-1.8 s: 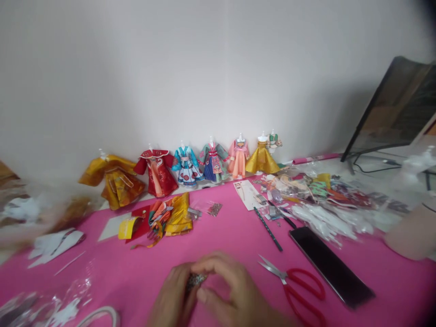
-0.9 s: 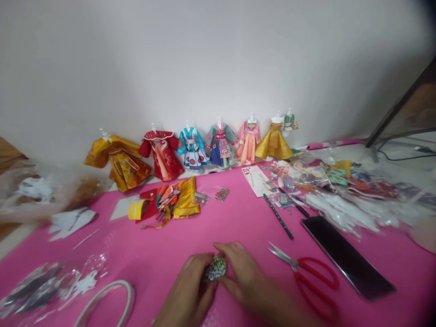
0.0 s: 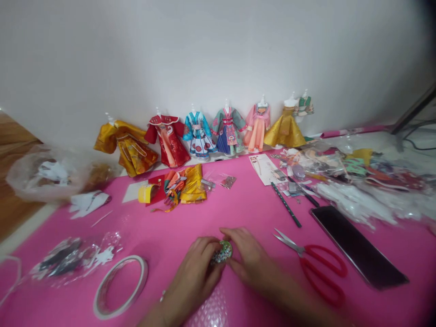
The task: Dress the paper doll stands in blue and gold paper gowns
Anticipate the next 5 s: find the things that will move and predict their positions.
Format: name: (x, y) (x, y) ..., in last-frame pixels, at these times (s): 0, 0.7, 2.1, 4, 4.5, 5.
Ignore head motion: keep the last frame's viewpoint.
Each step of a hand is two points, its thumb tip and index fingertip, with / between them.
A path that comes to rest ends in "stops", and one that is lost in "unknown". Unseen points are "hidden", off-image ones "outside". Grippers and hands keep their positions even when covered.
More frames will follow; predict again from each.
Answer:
flat white printed packet: (266, 169) (266, 169) (266, 169) (259, 163) stops
right hand: (232, 254)/(221, 232) (230, 256)/(223, 232) (242, 253)/(230, 256) (257, 183)/(258, 176) (261, 182)/(263, 175) (266, 180)/(268, 173)

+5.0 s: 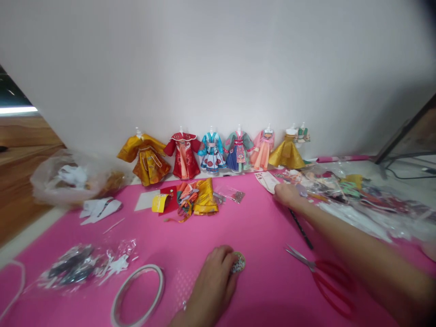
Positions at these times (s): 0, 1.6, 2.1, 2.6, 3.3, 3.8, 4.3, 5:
oval rhinestone-covered piece: (236, 263) hidden hidden (236, 262) (238, 266) (242, 268) stops

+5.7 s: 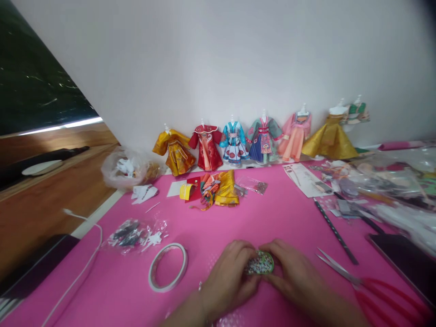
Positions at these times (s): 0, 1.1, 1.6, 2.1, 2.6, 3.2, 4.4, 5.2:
oval rhinestone-covered piece: (260, 263) (261, 264) (260, 265) (259, 264) (260, 262) (260, 262) (259, 265) (245, 245)
left hand: (256, 277)/(262, 261) (256, 276)/(263, 265) (255, 276)/(262, 265) (257, 274)/(263, 264) (260, 276)/(262, 261) (255, 273)/(260, 261) (252, 277)/(262, 260) (241, 255)/(248, 243)
right hand: (264, 270)/(258, 258) (265, 270)/(258, 252) (265, 271)/(258, 256) (265, 269)/(259, 256) (270, 268)/(262, 255) (265, 269)/(261, 257) (267, 272)/(259, 259) (268, 264)/(257, 239)

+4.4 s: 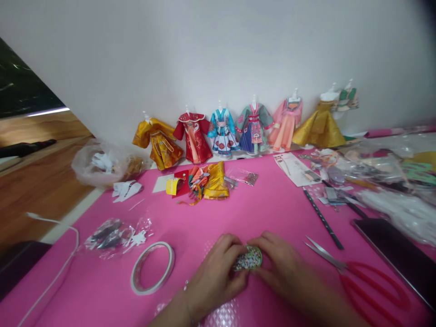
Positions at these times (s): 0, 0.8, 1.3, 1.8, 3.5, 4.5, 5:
oval rhinestone-covered piece: (249, 259) (235, 240) (219, 226) (220, 227) (216, 229) stops
left hand: (241, 272)/(251, 254) (230, 250)/(237, 238) (217, 232)/(222, 223) (219, 235)/(224, 224) (189, 192)/(185, 189) (195, 204)/(191, 200) (196, 206)/(195, 203)
right hand: (257, 264)/(249, 253) (257, 256)/(247, 232) (259, 245)/(246, 232) (255, 239)/(245, 236) (255, 241)/(245, 240) stops

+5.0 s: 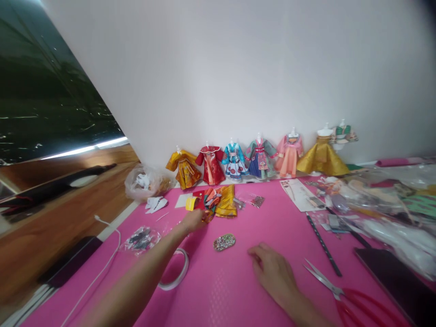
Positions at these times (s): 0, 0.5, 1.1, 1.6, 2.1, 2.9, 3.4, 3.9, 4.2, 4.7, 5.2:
orange-gold ribbon sash: (207, 217) (203, 213) (232, 232) (263, 247) (269, 242) (277, 255) (272, 258) (266, 262) (259, 259) (251, 252) (254, 248)
left hand: (210, 221)/(209, 218) (207, 212)/(205, 215) (237, 223)/(234, 225) (259, 234)/(255, 236) (260, 236)/(261, 236) (275, 252)/(278, 257) (273, 250)/(274, 257) (269, 255)/(273, 262) (259, 254)/(261, 256) (250, 245)/(253, 247) (252, 242)/(258, 248)
right hand: (258, 257)/(249, 256) (258, 258)/(249, 256) (257, 247)/(253, 234) (257, 238)/(250, 249) (260, 238)/(260, 247) (262, 235)/(261, 240) (261, 239)/(263, 230) (258, 244)/(258, 243) (259, 251)/(256, 250) (253, 262)/(245, 247) (257, 251)/(249, 253)

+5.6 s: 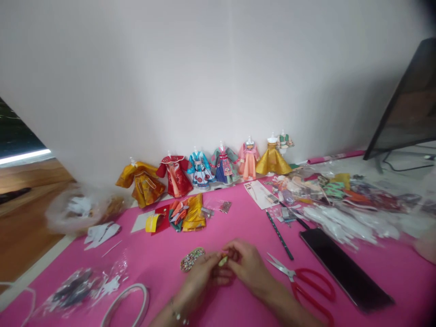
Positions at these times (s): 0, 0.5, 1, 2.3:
orange-gold ribbon sash: (223, 261) (223, 257) (226, 252) (232, 248)
left hand: (227, 252)/(229, 259) (222, 245)/(228, 255) (223, 253)/(220, 243) (226, 273)/(224, 261)
right hand: (229, 261)/(221, 254) (231, 260)/(224, 258) (225, 245)/(223, 250) (241, 230)/(240, 241)

